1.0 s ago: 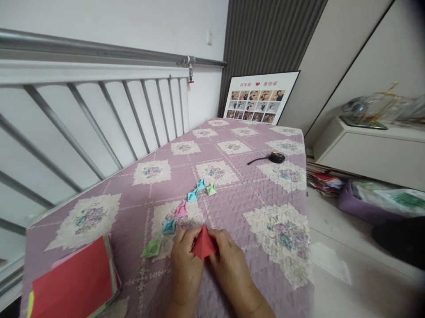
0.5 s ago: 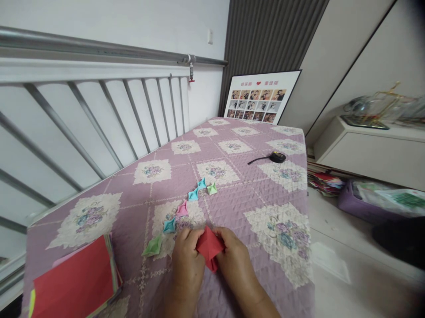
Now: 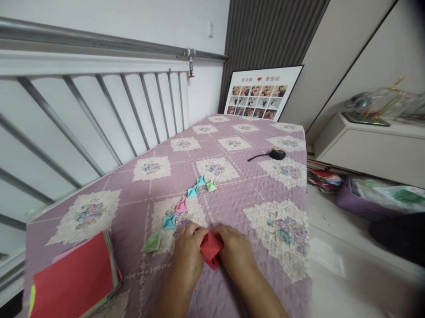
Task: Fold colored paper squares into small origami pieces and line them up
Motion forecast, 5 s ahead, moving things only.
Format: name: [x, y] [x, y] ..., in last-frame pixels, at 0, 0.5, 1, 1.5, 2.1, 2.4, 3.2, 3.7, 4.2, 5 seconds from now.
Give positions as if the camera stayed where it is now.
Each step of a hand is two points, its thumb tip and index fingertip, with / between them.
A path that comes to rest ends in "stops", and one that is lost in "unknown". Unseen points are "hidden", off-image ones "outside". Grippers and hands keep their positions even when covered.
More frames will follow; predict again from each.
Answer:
left hand: [196, 246]/[210, 231] [197, 248]/[214, 231] [196, 256]/[215, 238] [200, 249]/[212, 248] [200, 252]/[205, 245] [200, 252]/[205, 244] [201, 253]/[207, 237] [202, 253]/[207, 237] [197, 251]/[205, 242] [192, 247]/[203, 240]
right hand: [221, 237]/[215, 238] [219, 236]/[215, 238] [222, 246]/[215, 243] [222, 256]/[212, 245] [222, 248]/[223, 244] [222, 244]/[225, 245] [212, 229]/[219, 232] [229, 245]/[235, 249] [208, 257]/[201, 250] [211, 243]/[207, 224]

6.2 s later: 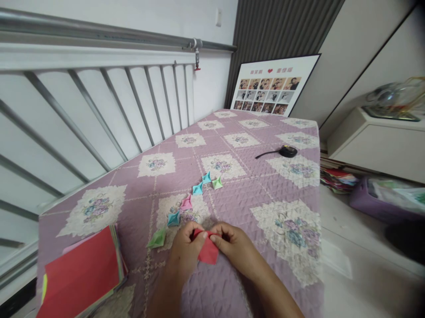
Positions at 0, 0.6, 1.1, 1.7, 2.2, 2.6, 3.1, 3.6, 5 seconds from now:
red origami paper: [208, 248] [205, 233] [208, 240] [211, 225] [213, 237] stops
left hand: [203, 233]/[203, 236] [198, 227]/[198, 228] [195, 223]/[197, 235] [198, 224]/[199, 231] [202, 234]/[206, 233] [199, 236]/[203, 232] [202, 239]/[206, 232] [201, 240]/[204, 234] [208, 245]/[207, 242]
right hand: [212, 236]/[214, 240] [213, 230]/[219, 238] [210, 231]/[211, 238] [217, 222]/[218, 231] [222, 234]/[219, 233] [223, 236]/[219, 231] [223, 236]/[218, 230] [224, 236]/[220, 231] [219, 241]/[221, 239]

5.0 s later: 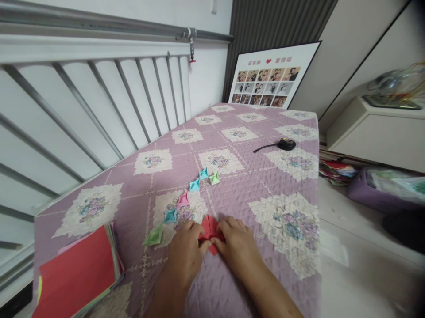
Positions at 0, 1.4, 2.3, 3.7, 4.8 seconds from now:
red origami paper: [210, 231] [211, 224] [203, 223] [215, 228] [215, 245]
left hand: [206, 241]/[204, 238] [212, 234]/[211, 230] [207, 224]/[207, 228] [200, 231]/[201, 216] [199, 245]/[211, 243]
right hand: [217, 237]/[218, 234] [214, 228]/[216, 230] [217, 234]/[212, 235] [220, 226]/[216, 227] [216, 245]/[217, 247]

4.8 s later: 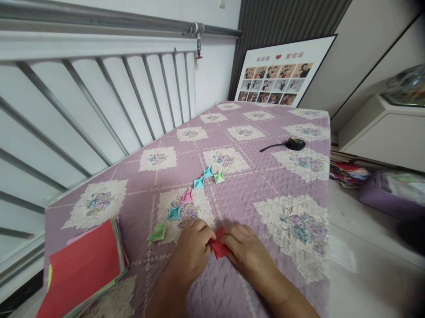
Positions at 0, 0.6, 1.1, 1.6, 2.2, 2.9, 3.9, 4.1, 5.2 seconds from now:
red origami paper: [219, 244] [223, 239] [223, 239] [224, 240] [218, 238] [218, 241] [216, 240] [219, 239] [218, 227]
left hand: [202, 244]/[215, 242] [208, 242]/[211, 247] [211, 237]/[208, 244] [215, 238]/[208, 242] [211, 241]/[207, 240] [200, 240]/[202, 241] [208, 243]/[216, 241] [210, 237]/[217, 239] [216, 233]/[217, 237]
right hand: [220, 245]/[221, 246] [228, 247]/[234, 253] [229, 240]/[237, 249] [236, 238]/[244, 245] [223, 240]/[219, 237] [221, 250]/[219, 233] [222, 243]/[219, 232] [220, 245]/[218, 231] [219, 229]/[222, 242]

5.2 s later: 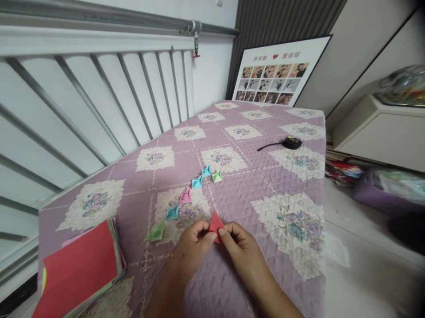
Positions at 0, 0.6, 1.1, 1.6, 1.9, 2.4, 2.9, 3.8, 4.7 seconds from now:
red origami paper: [216, 226] [221, 238] [220, 238] [216, 238] [217, 240] [220, 234] [218, 236] [221, 245] [223, 237]
left hand: [214, 232]/[215, 236] [215, 234]/[212, 244] [212, 235]/[210, 244] [209, 230]/[209, 235] [210, 230]/[211, 226] [214, 230]/[219, 228] [211, 235]/[218, 232] [219, 239]/[216, 224] [221, 246]/[226, 241]
right hand: [217, 229]/[221, 241] [226, 228]/[223, 240] [221, 226]/[224, 233] [224, 240]/[213, 243] [219, 247]/[213, 247] [221, 244]/[220, 248] [221, 243]/[220, 250] [221, 231]/[220, 235] [228, 225]/[228, 236]

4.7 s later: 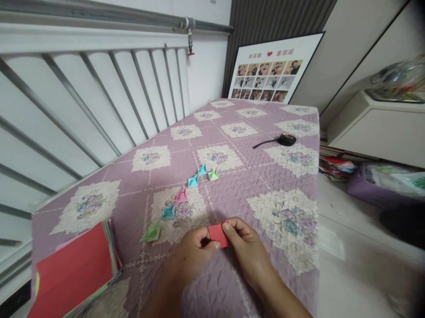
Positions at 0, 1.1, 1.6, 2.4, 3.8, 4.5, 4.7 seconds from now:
left hand: [216, 243]/[222, 239] [209, 235]/[214, 233] [205, 235]/[212, 229] [202, 234]/[209, 236] [210, 241]/[211, 241] [201, 234]/[204, 237] [202, 234]/[205, 232]
right hand: [223, 222]/[223, 233] [220, 231]/[216, 223] [222, 236]/[218, 226] [222, 235]/[222, 237] [221, 242]/[219, 246] [218, 239]/[222, 240] [219, 238]/[222, 229]

